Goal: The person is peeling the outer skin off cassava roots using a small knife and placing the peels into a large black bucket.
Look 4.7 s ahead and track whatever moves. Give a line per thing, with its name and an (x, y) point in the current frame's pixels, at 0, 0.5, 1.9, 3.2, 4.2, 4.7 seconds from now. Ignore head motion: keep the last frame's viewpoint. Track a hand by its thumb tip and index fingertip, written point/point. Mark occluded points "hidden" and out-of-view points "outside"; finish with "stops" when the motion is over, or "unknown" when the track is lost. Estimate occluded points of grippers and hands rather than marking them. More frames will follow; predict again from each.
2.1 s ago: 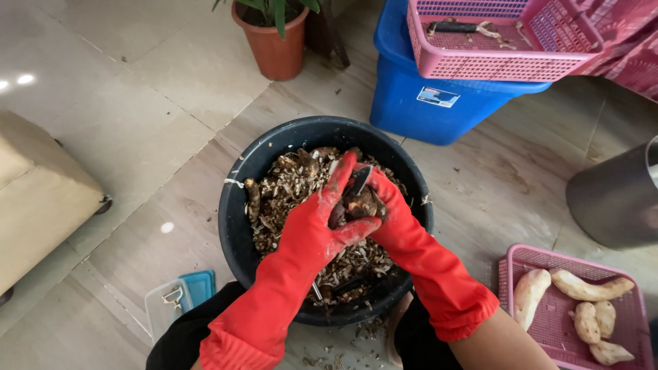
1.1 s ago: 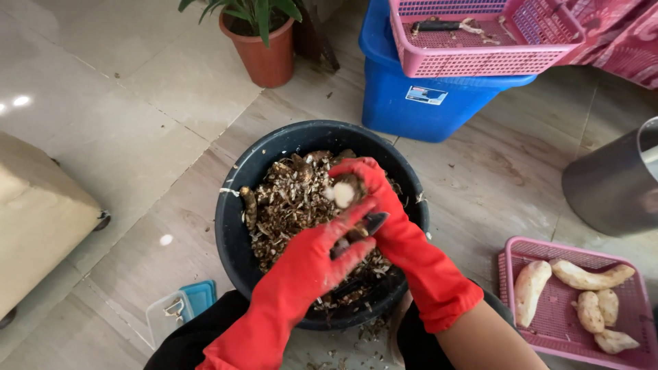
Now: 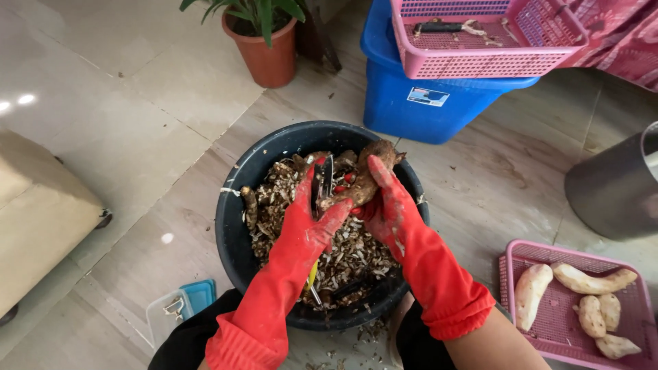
brown-skinned cassava root: (365, 181) (370, 175) (350, 198) (351, 189) stops
small yellow-handled knife: (318, 211) (317, 237) (328, 181) (352, 222) (347, 200) (338, 193)
left hand: (357, 200)/(324, 161) (333, 205)/(321, 201) (315, 186)/(304, 182) (336, 221)/(347, 226) (332, 202)/(333, 208) (330, 195)/(328, 204)
right hand: (376, 160)/(361, 167) (363, 162)/(367, 158) (354, 169)/(339, 195) (362, 177)/(352, 190) (357, 173)/(343, 185) (367, 170)/(344, 176)

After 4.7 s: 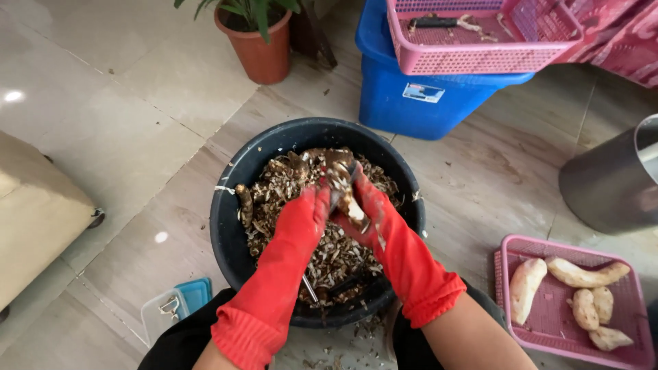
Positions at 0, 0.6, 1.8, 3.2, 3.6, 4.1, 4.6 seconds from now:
brown-skinned cassava root: (344, 187) (357, 178) stops
small yellow-handled knife: (333, 192) (359, 216) (360, 214) (347, 186) (361, 218) (363, 220) (369, 224)
left hand: (324, 194)/(323, 203) (340, 213)/(343, 223) (340, 203)/(343, 217) (339, 192)/(346, 210) (334, 214)/(343, 226) (352, 227)/(345, 231) (350, 220)/(344, 222)
right hand: (361, 169)/(338, 175) (367, 152)/(350, 163) (375, 154)/(359, 164) (366, 158)/(349, 162) (363, 158)/(351, 157) (380, 169)/(362, 162) (366, 158)/(349, 165)

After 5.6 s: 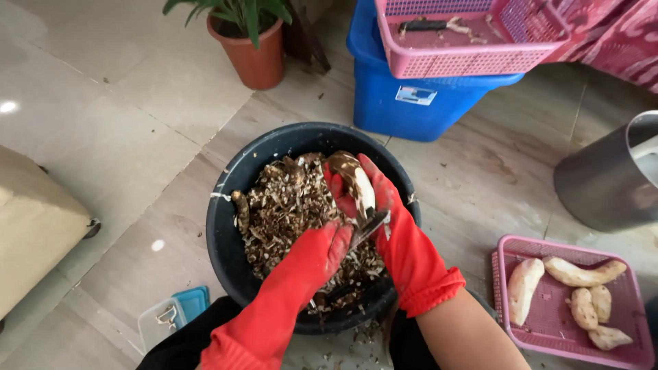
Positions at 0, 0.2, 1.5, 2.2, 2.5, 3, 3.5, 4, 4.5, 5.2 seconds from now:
brown-skinned cassava root: (358, 185) (355, 195) (361, 188) (357, 187) (348, 188) (345, 196) (347, 191) (352, 191) (361, 191) (351, 182)
small yellow-handled knife: (361, 232) (334, 185) (367, 241) (357, 234) (349, 216) (344, 194) (349, 208) (345, 217) (355, 233) (352, 206)
left hand: (348, 228)/(351, 233) (312, 196)/(324, 203) (346, 228)/(345, 233) (337, 232)/(331, 227) (322, 200)/(338, 216) (329, 202)/(322, 200) (315, 196)/(330, 206) (330, 222)/(332, 223) (340, 229)/(342, 241) (336, 205)/(335, 217)
right hand: (338, 178)/(334, 171) (336, 177)/(331, 171) (353, 149)/(334, 156) (367, 161)/(349, 160) (378, 174)/(351, 169) (350, 163)/(336, 169) (361, 159)/(349, 169) (354, 159)/(345, 166) (366, 161)/(353, 165) (356, 157)/(345, 162)

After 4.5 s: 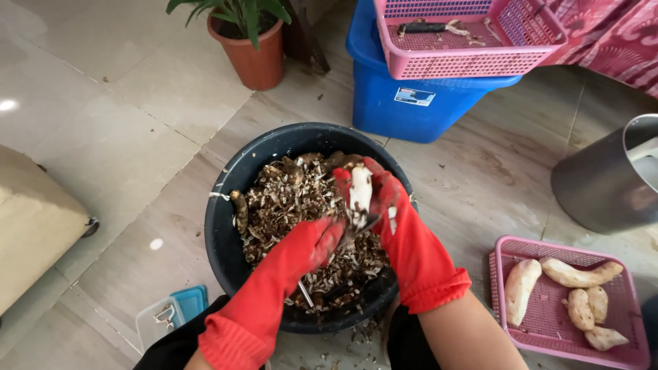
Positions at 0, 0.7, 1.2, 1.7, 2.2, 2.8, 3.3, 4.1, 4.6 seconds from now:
brown-skinned cassava root: (359, 190) (349, 181) (352, 186) (351, 181) (325, 187) (337, 181) (334, 194) (330, 184) (332, 197)
small yellow-handled knife: (353, 231) (350, 205) (343, 208) (319, 209) (276, 158) (337, 211) (317, 171) (312, 210) (314, 173)
left hand: (338, 228)/(340, 240) (334, 204)/(333, 216) (321, 205)/(320, 212) (338, 215)/(319, 205) (277, 172)/(277, 175) (325, 205)/(314, 213) (308, 182)/(299, 182) (321, 210)/(305, 206) (306, 184)/(302, 189)
right hand: (364, 160)/(351, 164) (354, 156)/(343, 161) (358, 161)/(351, 167) (380, 158)/(373, 162) (346, 190)/(332, 188) (355, 186)/(349, 184) (348, 184)/(337, 180) (339, 186)/(341, 173) (340, 185)/(329, 189)

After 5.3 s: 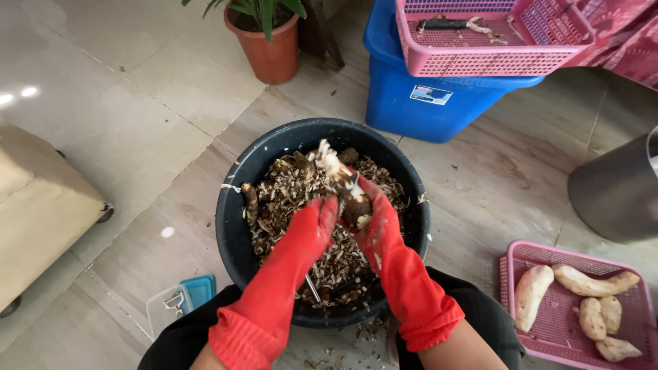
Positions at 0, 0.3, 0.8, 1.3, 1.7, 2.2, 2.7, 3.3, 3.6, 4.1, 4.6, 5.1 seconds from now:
small yellow-handled knife: (341, 199) (356, 215) (358, 206) (364, 229) (352, 204) (358, 208) (341, 184) (344, 194) (365, 233) (349, 203) (361, 222) (331, 178)
left hand: (333, 198)/(331, 207) (348, 212)/(339, 220) (346, 204)/(340, 212) (356, 229)/(346, 232) (351, 208)/(347, 222) (349, 209)/(344, 215) (331, 189)/(340, 208) (336, 195)/(341, 208) (359, 231)/(348, 244) (340, 201)/(336, 213) (347, 217)/(350, 223) (320, 175)/(326, 196)
right hand: (359, 180)/(353, 179) (366, 182)/(354, 179) (364, 173)/(353, 175) (368, 184)/(352, 189) (366, 179)/(354, 184) (361, 180)/(351, 185) (343, 211)/(351, 181) (355, 174)/(347, 182) (369, 174)/(360, 180) (360, 179)/(353, 173) (358, 177)/(346, 176) (349, 177)/(344, 172)

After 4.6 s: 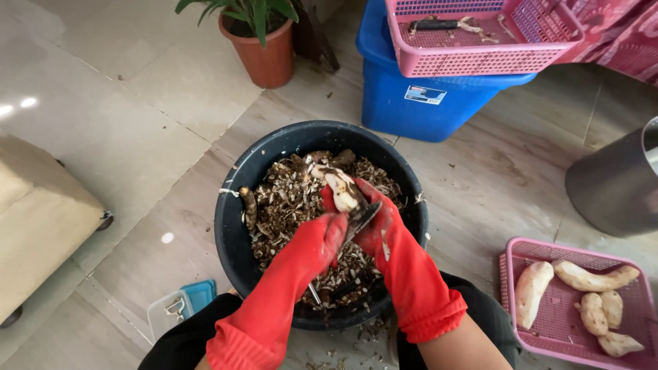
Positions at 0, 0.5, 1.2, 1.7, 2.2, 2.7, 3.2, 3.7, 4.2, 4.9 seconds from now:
brown-skinned cassava root: (344, 192) (338, 196) (355, 193) (352, 193) (344, 199) (340, 198) (352, 191) (358, 192) (358, 185) (356, 193)
small yellow-handled knife: (356, 224) (326, 181) (361, 232) (352, 219) (335, 189) (335, 185) (343, 196) (349, 211) (346, 202) (360, 224)
left hand: (342, 219)/(346, 225) (314, 178)/(321, 199) (354, 233)/(344, 238) (352, 227)/(348, 236) (328, 194)/(328, 208) (329, 190)/(326, 203) (332, 197)/(340, 210) (341, 208)/(344, 220) (340, 207)/(345, 213) (348, 221)/(339, 224)
right hand: (352, 179)/(340, 179) (343, 180)/(338, 175) (362, 183)/(354, 183) (362, 185)/(353, 183) (348, 185)/(344, 188) (347, 182)/(342, 183) (357, 177)/(345, 180) (366, 176)/(346, 182) (363, 178)/(348, 182) (363, 189)/(347, 197)

